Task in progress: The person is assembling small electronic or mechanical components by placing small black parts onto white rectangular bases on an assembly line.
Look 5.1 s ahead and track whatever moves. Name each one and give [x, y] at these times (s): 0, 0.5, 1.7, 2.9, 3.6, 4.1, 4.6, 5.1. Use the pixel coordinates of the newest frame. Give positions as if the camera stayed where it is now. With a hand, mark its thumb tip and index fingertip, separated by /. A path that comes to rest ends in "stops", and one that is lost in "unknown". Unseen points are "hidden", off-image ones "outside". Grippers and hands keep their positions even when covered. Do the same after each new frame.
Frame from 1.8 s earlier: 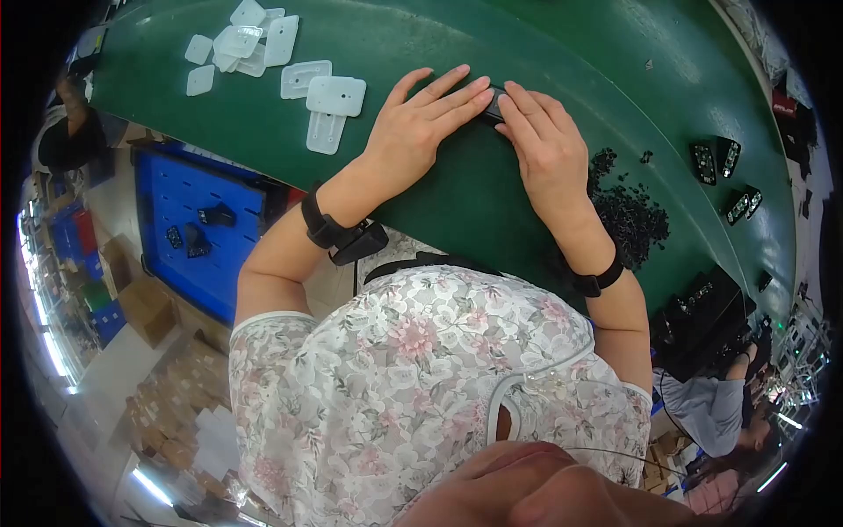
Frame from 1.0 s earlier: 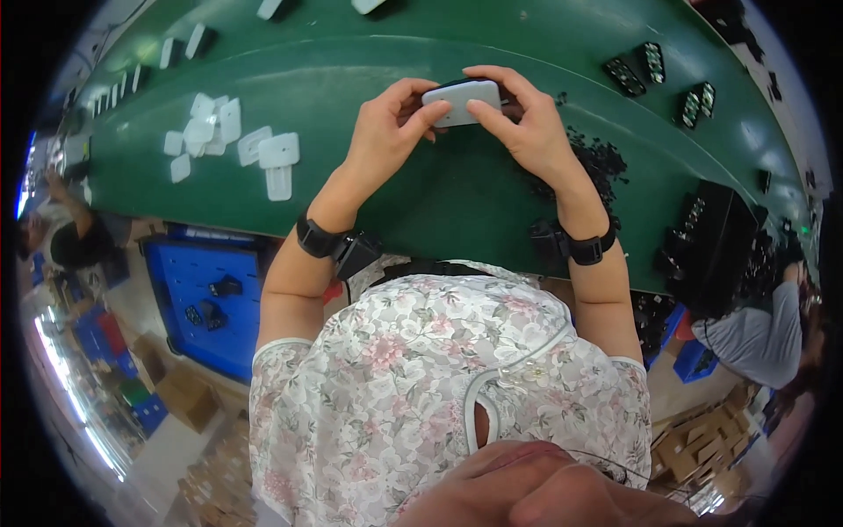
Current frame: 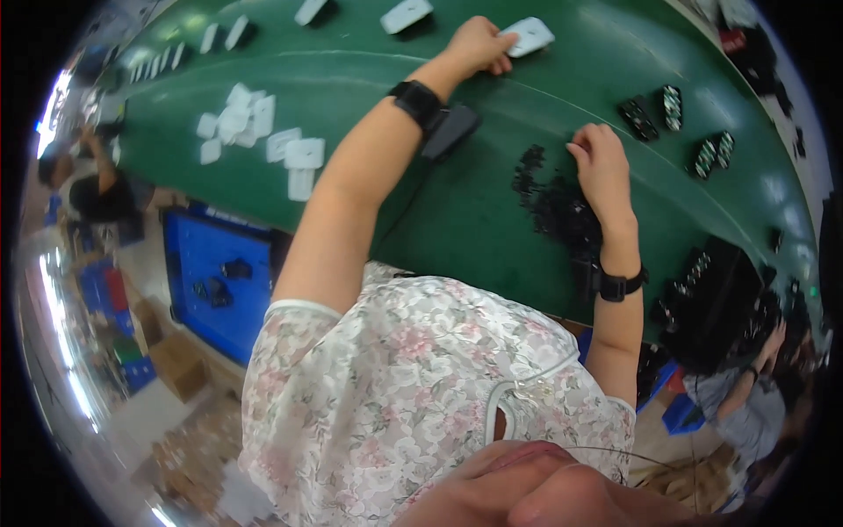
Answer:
black housing with white base: [528, 37] [495, 32] stops
white rectangular base: [304, 153] [313, 146] [504, 188] [521, 175] [447, 156] [434, 142] [447, 147] [447, 138]
black housing with circuit board: [639, 119] [639, 119] [639, 119] [639, 119] [621, 104] [571, 82] [510, 108] [446, 145]
small black plastic part: hidden hidden [504, 163] [515, 175] [443, 146] [434, 138] [455, 145] hidden
left hand: [517, 38]/[507, 52] [354, 132]/[318, 126] [493, 164]/[508, 148] [506, 174]/[504, 172] [437, 126]/[443, 120] [443, 156]/[430, 115] [430, 152]/[439, 118] [409, 156]/[440, 131]
right hand: [574, 144]/[583, 140] [577, 140]/[579, 137] [515, 174]/[519, 169] [523, 179]/[542, 160] [576, 119]/[609, 100] [562, 91]/[581, 66] [519, 120]/[525, 98] [456, 155]/[451, 133]

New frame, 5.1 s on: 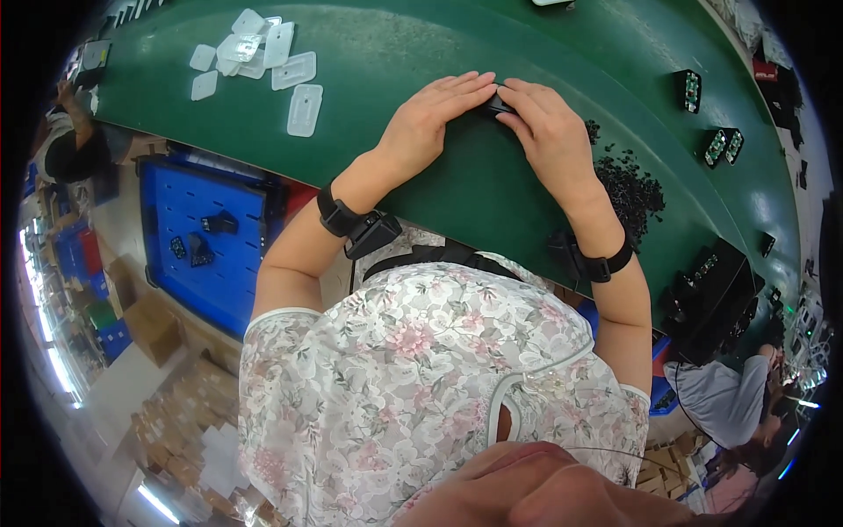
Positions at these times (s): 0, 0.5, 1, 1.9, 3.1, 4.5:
white rectangular base: [512, 98] [511, 85] [510, 104] outside hidden outside
white rectangular base: [294, 71] [294, 71] [294, 71] [294, 71] [339, 62] [577, 138]
black housing with circuit board: [497, 101] [508, 67] [546, 97] hidden hidden hidden
small black plastic part: hidden hidden hidden hidden [596, 141] [570, 141]
left hand: [448, 107]/[492, 85] [486, 87]/[491, 56] [487, 100]/[482, 85] outside [332, 72]/[324, 47] [549, 133]/[568, 129]
right hand: [505, 114]/[505, 90] [526, 73]/[522, 53] [511, 98]/[516, 68] [642, 123]/[634, 101] [605, 142]/[609, 139] [582, 143]/[577, 142]

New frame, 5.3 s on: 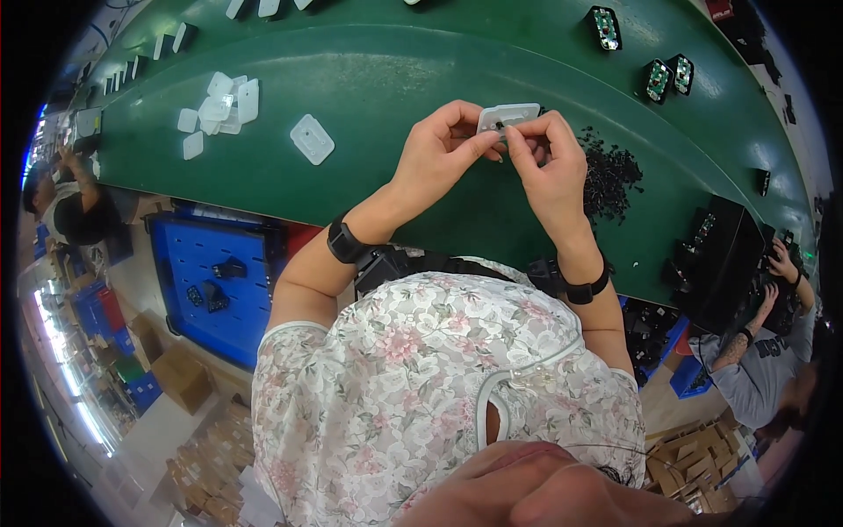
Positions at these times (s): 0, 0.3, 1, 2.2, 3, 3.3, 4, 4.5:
white rectangular base: [508, 123] [500, 125] [483, 122] [448, 126] [456, 107] [459, 99] [489, 96] outside
black housing with circuit board: [605, 28] [605, 28] [605, 28] [459, 113] [462, 107] [431, 97] [485, 76] [465, 38]
small black plastic part: [501, 125] [498, 130] [477, 118] hidden hidden hidden hidden hidden
left hand: [493, 132]/[495, 122] [486, 131]/[485, 124] [458, 106]/[469, 99] [416, 127]/[439, 90] [454, 120]/[456, 83] [444, 97]/[443, 87] [485, 95]/[482, 88] outside
right hand: [511, 131]/[520, 133] [509, 132]/[524, 128] [517, 107]/[527, 92] [487, 119]/[475, 91] [486, 96]/[471, 72] [473, 101]/[466, 65] [511, 90]/[508, 61] [581, 80]/[584, 58]

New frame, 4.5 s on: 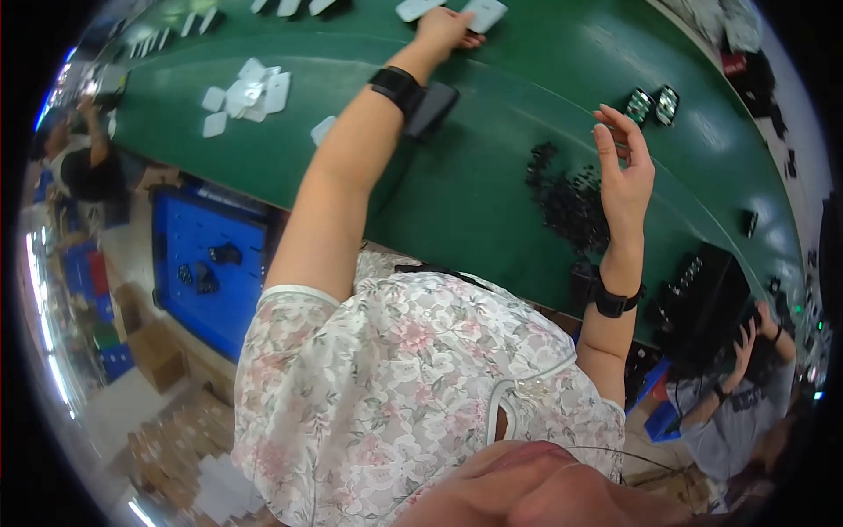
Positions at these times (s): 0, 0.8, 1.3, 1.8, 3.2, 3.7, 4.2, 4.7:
white rectangular base: [483, 13] [466, 15] stops
white rectangular base: [323, 130] [344, 134] [359, 144] [496, 158] [528, 157] [526, 164] stops
black housing with circuit board: [497, 74] [470, 17] stops
small black plastic part: hidden hidden [551, 153] [518, 160] [517, 162] [516, 167] stops
left hand: [476, 13]/[475, 27] [378, 137]/[354, 112] [363, 138]/[342, 118] [481, 157]/[493, 137] [512, 166]/[507, 162] [510, 166]/[506, 164] [508, 166]/[503, 164] [509, 177]/[507, 168]
right hand: [598, 127]/[604, 108] [546, 153]/[552, 147] [556, 156]/[558, 147] [529, 164]/[532, 139] [522, 166]/[526, 170] [519, 171]/[532, 158] [521, 176]/[523, 162] [520, 181]/[530, 175]

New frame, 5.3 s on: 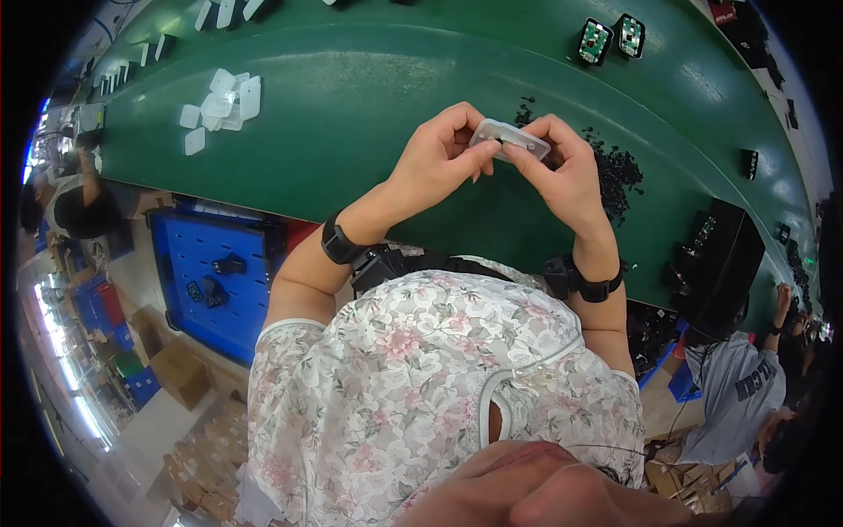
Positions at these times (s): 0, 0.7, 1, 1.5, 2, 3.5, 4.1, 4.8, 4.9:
white rectangular base: [510, 140] [507, 136] [455, 115] [436, 108] [437, 111] [508, 47] outside stops
black housing with circuit board: [593, 41] [593, 41] [593, 41] [574, 38] [444, 96] hidden outside stops
small black plastic part: [499, 141] [495, 134] [448, 109] [433, 109] hidden hidden hidden hidden hidden
left hand: [495, 144]/[492, 137] [489, 133]/[493, 126] [433, 94]/[440, 93] [441, 132]/[428, 85] [413, 117]/[426, 77] [489, 62]/[487, 58] outside [422, 122]/[419, 105] [427, 120]/[422, 105]
right hand: [508, 149]/[517, 142] [503, 142]/[512, 131] [554, 68]/[564, 50] [567, 35]/[581, 17] [486, 104]/[481, 76] [556, 92]/[563, 59] [587, 172]/[611, 158] [595, 141]/[604, 143] [601, 142]/[608, 143]

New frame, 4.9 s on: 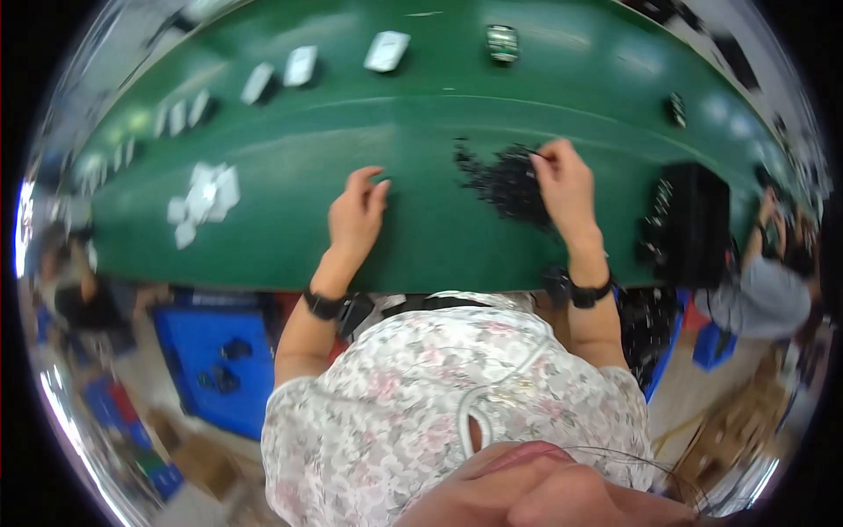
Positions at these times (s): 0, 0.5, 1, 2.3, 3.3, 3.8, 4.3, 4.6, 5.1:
white rectangular base: [228, 186] [228, 186] [228, 186] [287, 171] [455, 156] [457, 155] [460, 141] [461, 141] [461, 148]
small black plastic part: hidden [523, 158] [532, 161] hidden [461, 147] [457, 141] [455, 142] [458, 144] [459, 148]
left hand: [382, 182]/[376, 170] [363, 93]/[357, 89] [459, 93]/[451, 85] [294, 177]/[281, 151] [454, 153]/[452, 151] [445, 146]/[452, 137] [446, 149]/[452, 139] stops
right hand: [537, 155]/[544, 153] [534, 164]/[527, 154] [535, 163]/[535, 153] [490, 161]/[488, 148] [469, 145]/[471, 137] [472, 143]/[478, 138] [466, 150]/[472, 149] [467, 145]/[470, 146] [470, 141]/[483, 123]

